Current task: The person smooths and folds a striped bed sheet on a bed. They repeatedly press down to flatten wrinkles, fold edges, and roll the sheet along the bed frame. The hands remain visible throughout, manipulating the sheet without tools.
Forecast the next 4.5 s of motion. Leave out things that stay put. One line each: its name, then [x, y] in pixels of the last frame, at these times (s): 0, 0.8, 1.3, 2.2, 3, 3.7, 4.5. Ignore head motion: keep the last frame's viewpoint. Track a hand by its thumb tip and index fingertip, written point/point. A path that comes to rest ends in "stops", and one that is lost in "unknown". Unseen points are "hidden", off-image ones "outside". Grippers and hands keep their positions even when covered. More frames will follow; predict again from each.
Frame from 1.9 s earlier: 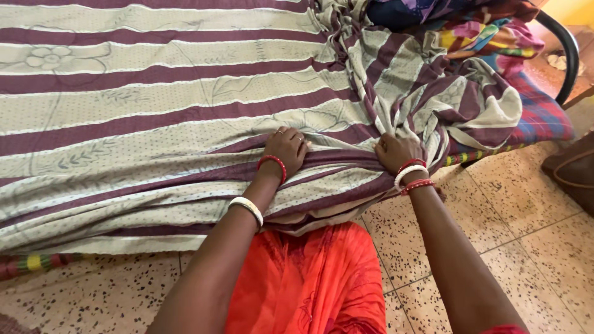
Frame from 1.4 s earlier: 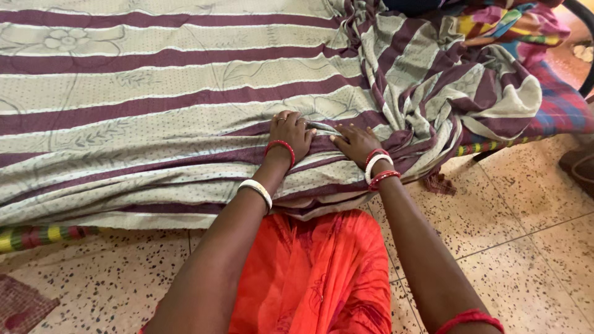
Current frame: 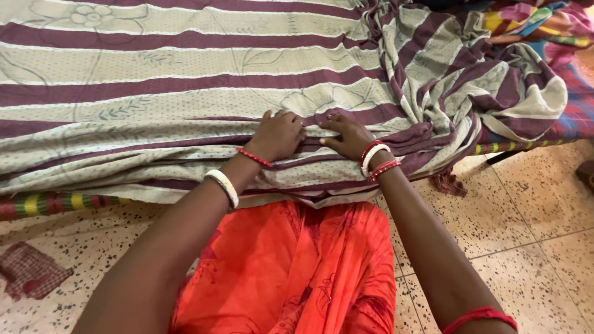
purple and beige striped bed sheet: [283, 91] [275, 89] [274, 86] [281, 93] [275, 94] [270, 85] [268, 89]
left hand: [302, 136]/[298, 128] [289, 143]/[283, 130] [292, 140]/[284, 133] [264, 145]/[262, 135] [302, 154]/[300, 130] [308, 148]/[308, 129] [320, 148]/[311, 118]
right hand: [323, 142]/[322, 125] [338, 139]/[333, 124] [334, 141]/[333, 124] [317, 147]/[311, 137] [344, 156]/[336, 139] [347, 142]/[353, 118] [354, 147]/[365, 135]

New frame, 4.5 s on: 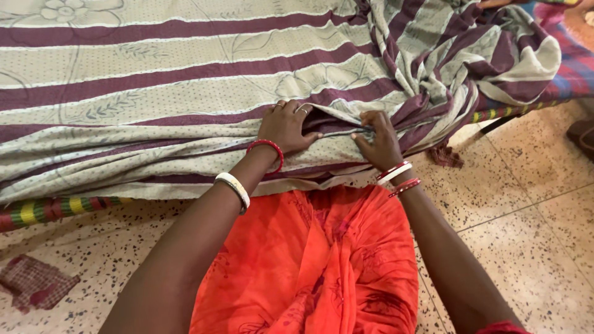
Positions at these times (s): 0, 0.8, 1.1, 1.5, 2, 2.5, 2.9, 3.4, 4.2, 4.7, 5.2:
purple and beige striped bed sheet: [263, 79] [265, 70] [263, 71] [262, 66] [263, 67] [263, 65] [263, 66] [264, 70] [263, 73] [268, 64] [266, 67]
left hand: [319, 137]/[308, 107] [312, 127]/[310, 109] [310, 120]/[305, 108] [313, 105]/[310, 101] [308, 110]/[310, 103] [310, 103]/[316, 93] [311, 85]/[317, 79] [305, 76]/[318, 67] [310, 132]/[315, 102] [313, 148]/[313, 106] [308, 141]/[311, 106]
right hand: [353, 134]/[364, 122] [348, 150]/[349, 135] [348, 129]/[346, 123] [345, 129]/[349, 119] [346, 133]/[350, 123] [357, 127]/[358, 124] [362, 137]/[365, 126] [347, 113]/[350, 102] [324, 132]/[327, 131] [341, 137]/[336, 126] [354, 96]/[360, 100]

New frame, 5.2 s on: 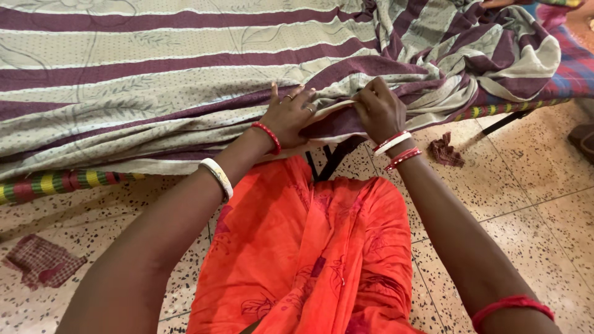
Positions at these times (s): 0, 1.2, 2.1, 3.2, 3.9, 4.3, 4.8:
purple and beige striped bed sheet: [271, 71] [278, 82] [290, 78] [284, 77] [288, 80] [284, 86] [290, 85]
left hand: [311, 142]/[314, 109] [281, 132]/[290, 106] [285, 141]/[287, 97] [279, 144]/[265, 112] [269, 150]/[259, 122] [251, 158]/[248, 119] [237, 144]/[244, 101]
right hand: [356, 99]/[361, 102] [324, 138]/[317, 97] [318, 116]/[317, 106] [318, 122]/[316, 109] [299, 140]/[291, 106] [279, 139]/[281, 119] [287, 123]/[283, 120]

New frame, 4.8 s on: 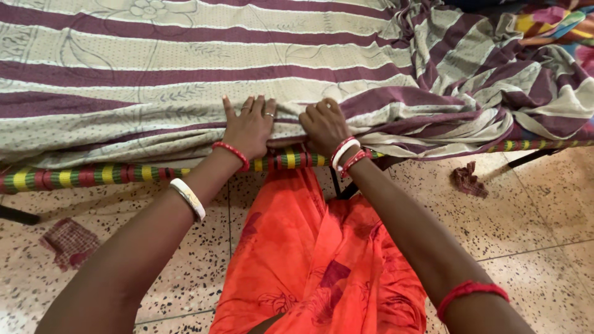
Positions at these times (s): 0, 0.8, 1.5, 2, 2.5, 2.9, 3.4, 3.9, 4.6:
purple and beige striped bed sheet: [316, 86] [319, 89] [323, 72] [319, 71] [319, 71] [311, 71] [317, 69] stops
left hand: [259, 139]/[270, 98] [288, 156]/[282, 119] [347, 124]/[348, 95] [353, 126]/[349, 103] [349, 120]/[350, 110] [354, 130]/[363, 125] [359, 128]/[362, 123] [349, 126]/[357, 120] [346, 117]/[359, 109]
right hand: [309, 123]/[306, 120] [313, 155]/[314, 148] [390, 109]/[383, 99] [392, 123]/[400, 98] [397, 121]/[397, 103] [414, 129]/[413, 125] [423, 110]/[418, 104] [427, 123]/[428, 127] [402, 140]/[415, 130]

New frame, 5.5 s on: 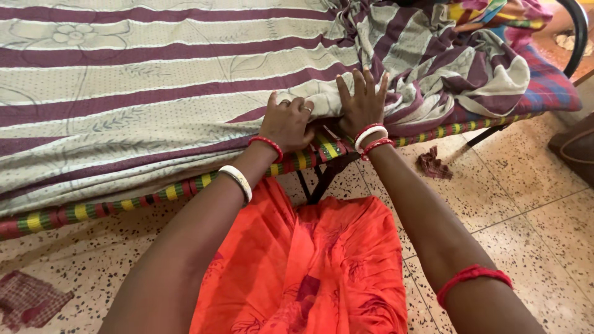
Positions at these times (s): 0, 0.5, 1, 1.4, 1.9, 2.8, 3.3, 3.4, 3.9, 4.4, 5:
left hand: [311, 132]/[309, 105] [301, 122]/[301, 108] [302, 122]/[301, 109] [296, 135]/[294, 116] [222, 130]/[217, 131] [220, 178]/[209, 134] [204, 169]/[211, 130] [205, 166]/[211, 130] [211, 151]/[214, 135] [219, 159]/[219, 142] [276, 142]/[271, 131]
right hand: [346, 108]/[341, 78] [341, 133]/[338, 95] [349, 124]/[335, 94] [346, 127]/[338, 100] [320, 133]/[307, 98] [253, 166]/[242, 124] [253, 161]/[234, 121] [252, 160]/[233, 124] [257, 143]/[246, 131] [256, 148]/[250, 133] [315, 136]/[314, 128]

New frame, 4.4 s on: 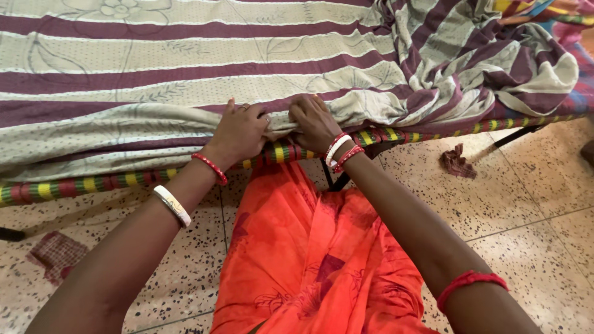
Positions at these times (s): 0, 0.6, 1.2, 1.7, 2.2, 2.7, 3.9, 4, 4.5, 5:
left hand: [263, 139]/[265, 123] [317, 129]/[313, 117] [347, 131]/[346, 100] [341, 114]/[346, 101] [351, 128]/[347, 101] [355, 109]/[350, 98] [357, 119]/[350, 102] [357, 117]/[350, 101] [356, 122]/[348, 110] [351, 121]/[342, 114]
right hand: [298, 132]/[295, 117] [356, 126]/[357, 118] [386, 127]/[390, 97] [389, 128]/[391, 100] [402, 127]/[393, 106] [402, 127]/[396, 100] [364, 94]/[358, 84] [355, 97]/[352, 89] [412, 94]/[414, 94] [347, 96]/[342, 89]

